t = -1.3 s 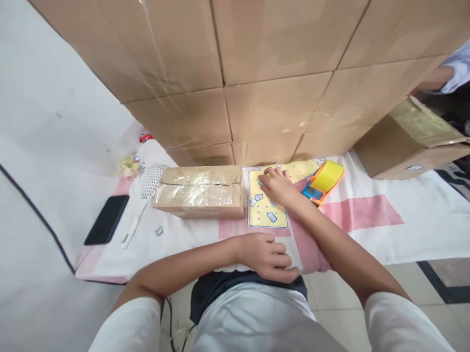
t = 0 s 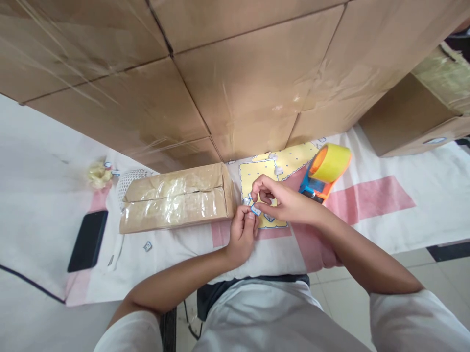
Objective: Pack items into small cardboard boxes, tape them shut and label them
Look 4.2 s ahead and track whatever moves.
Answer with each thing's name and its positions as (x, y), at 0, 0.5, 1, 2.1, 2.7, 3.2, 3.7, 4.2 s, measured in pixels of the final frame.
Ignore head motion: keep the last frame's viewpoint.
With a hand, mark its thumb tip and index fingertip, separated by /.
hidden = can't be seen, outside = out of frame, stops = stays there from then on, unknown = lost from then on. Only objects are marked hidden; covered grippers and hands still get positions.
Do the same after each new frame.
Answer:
small white and blue label sticker: (255, 209) (253, 209) (264, 196) (251, 189) (234, 191) (231, 188) stops
left hand: (253, 212)/(252, 219) (252, 210)/(251, 218) (254, 209)/(254, 217) (269, 213)/(261, 215) (254, 212)/(252, 211) unknown
right hand: (258, 204)/(255, 197) (258, 210)/(264, 215) (268, 195)/(266, 199) (249, 193)/(251, 188) (237, 189)/(234, 187) (232, 188)/(229, 188) (234, 193)/(234, 191) (239, 202)/(230, 201)

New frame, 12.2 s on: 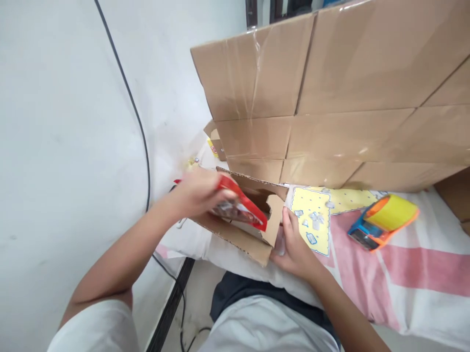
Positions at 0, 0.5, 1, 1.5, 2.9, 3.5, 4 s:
small cardboard box: (239, 217) (238, 220) (237, 217) (237, 219) (246, 208) (246, 207) (247, 203)
red snack packet: hidden (250, 218) (238, 214) (238, 214) (238, 214) hidden hidden
right hand: (271, 248)/(283, 207) (270, 248)/(284, 208) (274, 245)/(267, 224) (282, 243)/(265, 224) (286, 214)/(290, 174) (294, 212)/(288, 201) (396, 212)/(396, 215)

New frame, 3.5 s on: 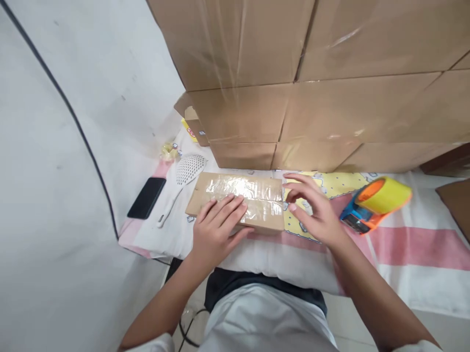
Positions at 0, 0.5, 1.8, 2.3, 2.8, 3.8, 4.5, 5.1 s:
small cardboard box: (236, 201) (237, 197) (233, 188) stops
orange and blue tape dispenser with yellow tape: (375, 204) (374, 206) hidden (359, 204) (358, 205) (358, 209) (386, 192) (421, 229)
strip of clear tape: hidden hidden hidden (338, 233) (336, 242) (337, 231) (326, 222) (334, 243)
left hand: (251, 226)/(249, 208) (248, 217)/(248, 199) (336, 224)/(334, 230) (341, 236)/(339, 244) (341, 249)/(336, 263) (343, 231)/(345, 239) (325, 219)/(327, 224) (322, 253)/(326, 242)
right hand: (292, 205)/(286, 193) (392, 195)/(391, 198) unknown

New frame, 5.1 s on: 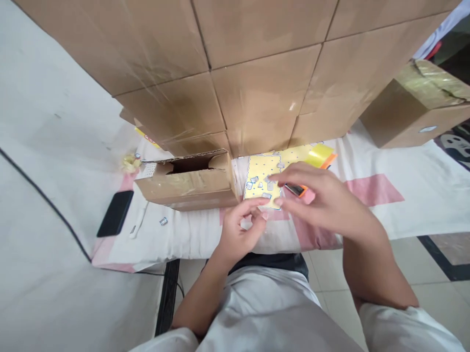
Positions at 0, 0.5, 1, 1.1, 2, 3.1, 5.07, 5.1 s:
small cardboard box: (189, 182) (189, 182) (197, 186) (199, 183) (199, 183) (197, 184) (187, 181) (188, 181)
strip of clear tape: (270, 203) (260, 227) (178, 200) (171, 191) (193, 178) (191, 170) hidden hidden
left hand: (265, 215)/(269, 205) (194, 213)/(194, 204) (193, 185)/(179, 157) (196, 190)/(178, 158) (198, 194)/(189, 172) (194, 195)/(198, 188) (149, 160)/(149, 160) (149, 160)/(149, 160)
right hand: (280, 198)/(275, 189) (262, 222)/(261, 239) (177, 183)/(193, 191) (166, 168)/(180, 174) (194, 168)/(196, 169) (183, 160)/(203, 165) (238, 177)/(239, 172) (238, 177)/(238, 172)

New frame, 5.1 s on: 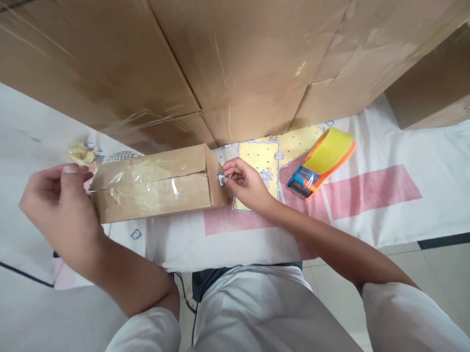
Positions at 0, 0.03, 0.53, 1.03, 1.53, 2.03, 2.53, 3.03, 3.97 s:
small cardboard box: (158, 183) (159, 183) (163, 181) (168, 178) (169, 176) (169, 179) (188, 171) outside outside
left hand: (80, 167)/(82, 165) (80, 167)/(82, 165) (99, 175)/(102, 173) (110, 170)/(108, 170) (110, 168)/(108, 170) (110, 173)/(108, 173) (92, 208)/(116, 190) (143, 206)/(149, 199) (74, 137)/(45, 122)
right hand: (223, 178)/(224, 171) (223, 179)/(224, 171) (225, 185)/(220, 187) (224, 186)/(212, 169) (223, 186)/(213, 167) (223, 201)/(217, 165) (259, 240)/(288, 143) outside (373, 221)/(368, 223)

